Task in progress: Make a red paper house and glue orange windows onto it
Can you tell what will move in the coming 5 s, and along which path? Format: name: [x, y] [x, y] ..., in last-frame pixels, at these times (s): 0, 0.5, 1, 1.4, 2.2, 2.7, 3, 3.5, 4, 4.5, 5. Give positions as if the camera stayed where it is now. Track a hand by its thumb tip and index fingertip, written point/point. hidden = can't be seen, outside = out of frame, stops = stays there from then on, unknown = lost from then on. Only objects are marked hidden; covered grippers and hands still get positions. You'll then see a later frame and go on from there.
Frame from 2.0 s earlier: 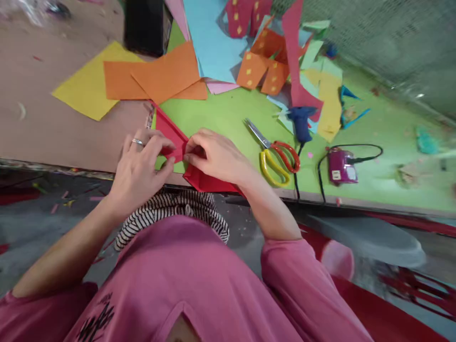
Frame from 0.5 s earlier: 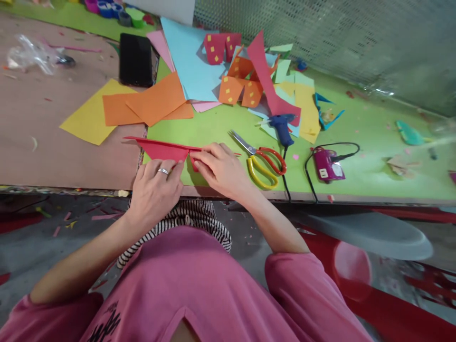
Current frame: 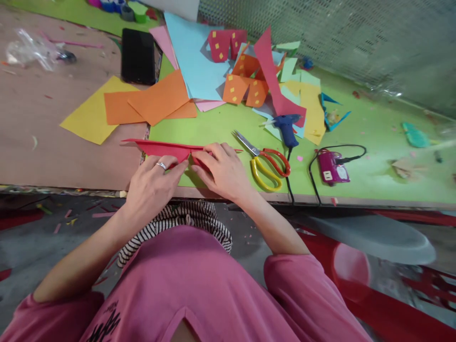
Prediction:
red folded paper: [189, 152] [185, 151] [183, 151] [183, 151] [181, 152] [184, 153] [185, 150] [182, 149] stops
left hand: [179, 169]/[187, 161] [178, 169]/[182, 165] [178, 169]/[183, 164] [178, 171]/[183, 164] [180, 181]/[180, 163] [162, 166]/[168, 152] [178, 168]/[180, 161] [178, 174]/[181, 163] [180, 177]/[181, 167] [179, 176]/[181, 165] [160, 146]/[160, 150]
right hand: [191, 166]/[192, 156] [187, 170]/[188, 154] [183, 174]/[184, 154] [179, 174]/[184, 156] [183, 155]/[180, 152] [214, 162]/[208, 150] [211, 164]/[207, 155] [192, 167]/[181, 155] [186, 158]/[179, 158] [198, 143]/[183, 146] [209, 151]/[208, 146]

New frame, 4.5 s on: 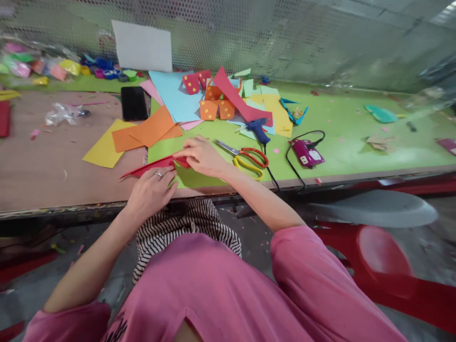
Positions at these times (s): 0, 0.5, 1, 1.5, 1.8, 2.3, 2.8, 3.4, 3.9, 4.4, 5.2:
red folded paper: [172, 161] [173, 162] [178, 138] [182, 133] [179, 134] [196, 117] [187, 164] [187, 166] [187, 166] [187, 165] [182, 166]
left hand: [176, 181]/[177, 173] [159, 160]/[159, 164] [177, 149]/[172, 139] [173, 116]/[163, 106] [179, 135]/[174, 132] [178, 128]/[179, 121] [181, 187]/[186, 180] [184, 192]/[189, 190] [184, 186]/[183, 189] [186, 182]/[180, 187] [184, 186]/[186, 171]
right hand: [188, 153]/[176, 158] [197, 158]/[196, 155] [198, 137]/[206, 124] [209, 122]/[203, 121] [205, 142]/[192, 144] [203, 127]/[201, 123] [203, 180]/[197, 177] [200, 198]/[197, 185] [201, 187]/[201, 187] [200, 183]/[201, 184] [199, 181]/[197, 180]

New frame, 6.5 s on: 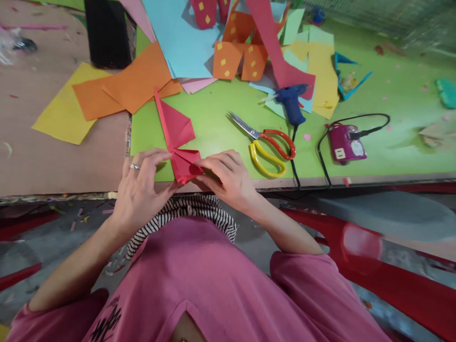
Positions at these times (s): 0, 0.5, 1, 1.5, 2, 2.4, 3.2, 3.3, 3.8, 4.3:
red folded paper: [178, 148] [176, 148] [175, 149] [173, 149] [174, 149] [173, 149] [171, 139] [171, 134] [182, 122] [183, 112]
left hand: [180, 177]/[175, 155] [178, 180]/[177, 182] [175, 173]/[171, 170] [177, 178]/[178, 165] [177, 179]/[184, 163] [175, 179]/[180, 163] [202, 101]/[190, 113] [205, 103]/[194, 114] [233, 94]/[212, 107] [233, 84]/[212, 98]
right hand: [197, 175]/[194, 166] [197, 175]/[197, 175] [194, 174]/[197, 173] [199, 175]/[195, 166] [194, 188]/[184, 172] [198, 191]/[193, 174] [212, 94]/[210, 107] [213, 89]/[213, 108] [233, 70]/[233, 102] [224, 98]/[226, 117]

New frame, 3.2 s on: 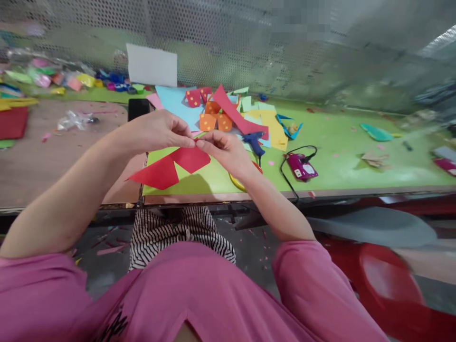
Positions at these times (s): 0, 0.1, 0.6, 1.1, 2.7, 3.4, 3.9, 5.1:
red folded paper: [175, 161] [175, 158] [181, 152] [182, 148] [184, 126] [193, 165] stops
left hand: [191, 142]/[185, 148] [192, 143]/[187, 148] [205, 138]/[197, 145] [205, 135]/[197, 141] [146, 120]/[146, 123] [181, 193]/[191, 188] [179, 194]/[189, 186] [178, 193]/[190, 180]
right hand: [194, 138]/[195, 145] [194, 137]/[197, 145] [203, 130]/[208, 142] [202, 141]/[206, 150] [212, 130]/[214, 119] [202, 187]/[194, 189] [199, 185]/[199, 186] [199, 182]/[201, 180]

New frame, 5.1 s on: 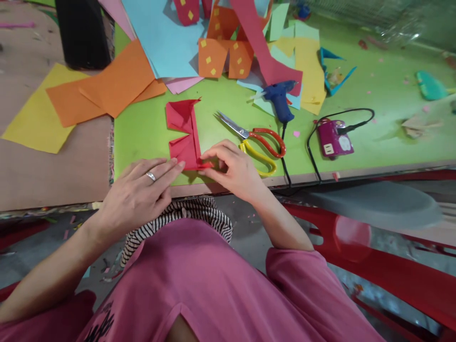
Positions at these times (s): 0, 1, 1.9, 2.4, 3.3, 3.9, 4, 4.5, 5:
red folded paper: [189, 134] [190, 136] [196, 121] [212, 110] [217, 106] [210, 110] [209, 112] [204, 111] [211, 104]
left hand: [168, 184]/[184, 165] [169, 168]/[174, 165] [179, 146]/[179, 146] [162, 96]/[161, 105] [179, 104]/[173, 107] [175, 100]/[166, 112] [174, 95]/[164, 109] [168, 101]/[160, 104] [175, 125]/[172, 108]
right hand: [197, 165]/[200, 162] [195, 162]/[202, 168] [189, 139]/[187, 145] [152, 73]/[170, 85] [160, 81]/[177, 90] [171, 92]/[184, 97] [173, 93]/[184, 99] [170, 93]/[178, 96] [172, 83]/[184, 91]

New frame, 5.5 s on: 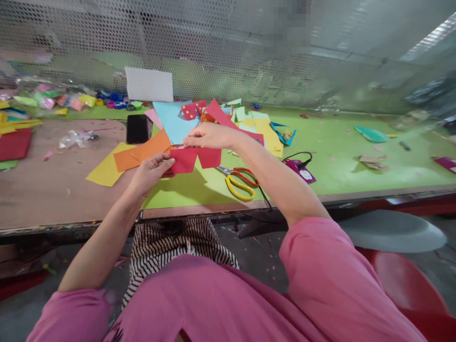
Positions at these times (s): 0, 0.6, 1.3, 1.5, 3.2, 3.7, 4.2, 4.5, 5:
red folded paper: [197, 156] [193, 157] [188, 153] [182, 149] hidden [185, 157] [199, 157] [187, 154] [187, 154]
left hand: [181, 160]/[175, 161] [177, 149]/[170, 156] [171, 145]/[166, 149] [166, 140]/[164, 142] unknown
right hand: [182, 144]/[194, 151] [185, 152]/[190, 154] [192, 144]/[193, 143] [200, 136]/[198, 132] [259, 164]/[259, 166] [213, 155]/[212, 154] [219, 143]/[218, 146] stops

